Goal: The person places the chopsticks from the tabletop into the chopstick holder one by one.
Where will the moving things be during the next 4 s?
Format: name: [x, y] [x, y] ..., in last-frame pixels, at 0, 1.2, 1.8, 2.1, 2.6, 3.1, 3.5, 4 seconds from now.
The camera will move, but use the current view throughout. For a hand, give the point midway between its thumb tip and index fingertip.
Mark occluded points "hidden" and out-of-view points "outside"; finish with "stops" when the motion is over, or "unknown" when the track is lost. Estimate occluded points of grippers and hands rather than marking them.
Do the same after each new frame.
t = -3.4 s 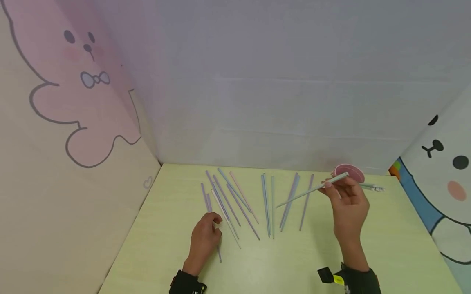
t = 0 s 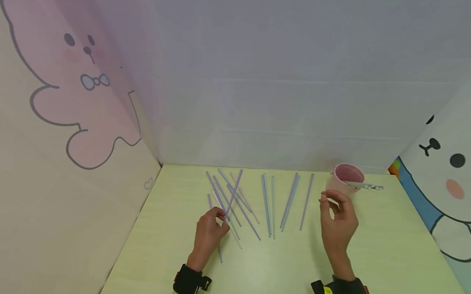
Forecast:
purple chopstick: hidden [264, 214] [270, 213] [287, 204] [326, 185] [380, 174] [393, 175] [384, 179]
purple chopstick: [215, 227] [215, 227] [215, 227] [215, 227] [215, 227] [204, 222] [200, 224] [199, 222]

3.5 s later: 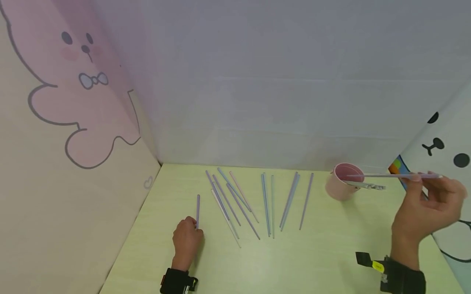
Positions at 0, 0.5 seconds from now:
purple chopstick: [394, 176] [385, 180]
right hand: [421, 175] [408, 177]

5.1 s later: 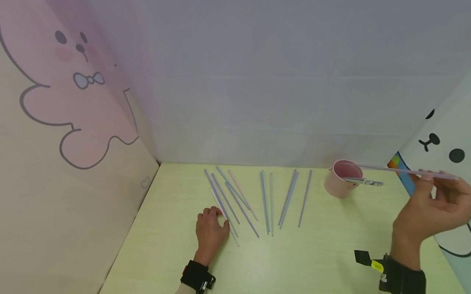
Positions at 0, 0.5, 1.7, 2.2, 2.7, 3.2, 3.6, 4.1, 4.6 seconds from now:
purple chopstick: [407, 171] [391, 175] [366, 181] hidden hidden hidden hidden hidden hidden
pale pink-white chopstick: [224, 217] [212, 212] [205, 208] [224, 198] [241, 201] [251, 207] [256, 209] [258, 212] [287, 200]
left hand: [223, 219] [211, 218] [201, 219] [218, 216] [233, 216] [242, 218] [245, 219] [249, 221] [241, 221]
right hand: [434, 172] [419, 174] [392, 179] [350, 184] [310, 192] [284, 196] [270, 202] [270, 204] unknown

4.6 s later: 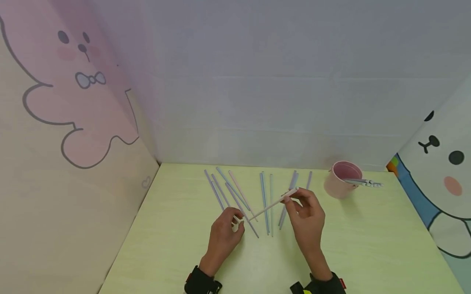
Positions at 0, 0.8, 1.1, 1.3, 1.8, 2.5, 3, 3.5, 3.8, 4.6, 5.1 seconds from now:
pale pink-white chopstick: [286, 201] [334, 180] [368, 175] [383, 173] [396, 175] [388, 177] [369, 178] hidden hidden hidden hidden
purple chopstick: [216, 194] [216, 194] [216, 194] [216, 194] [216, 194] [211, 194] [209, 193] [209, 192] [208, 194] [219, 191] [234, 194]
left hand: [242, 221] [224, 218] [223, 215] [223, 215] [222, 215] [214, 214] [205, 216] [204, 218] [204, 218] [212, 218] [224, 216]

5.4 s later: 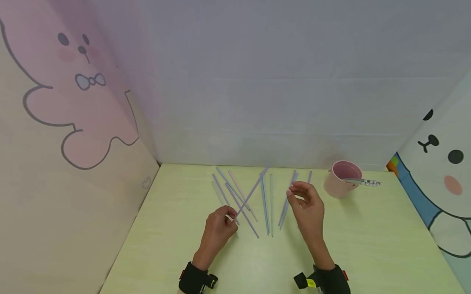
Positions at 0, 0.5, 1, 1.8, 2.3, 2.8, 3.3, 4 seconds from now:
purple chopstick: [250, 195] [268, 200] [272, 203] [313, 187] [354, 177] [386, 171] [393, 173] [377, 175]
pale green chopstick: [224, 208] [224, 208] [224, 208] [224, 208] [224, 208] [222, 208] [210, 206] [207, 209]
left hand: [233, 220] [244, 225] [248, 226] [229, 215] [229, 214] [225, 215] [206, 220] [201, 228]
right hand: [290, 189] [280, 191] [281, 192] [325, 180] [369, 171] [402, 167] [409, 167] [389, 170]

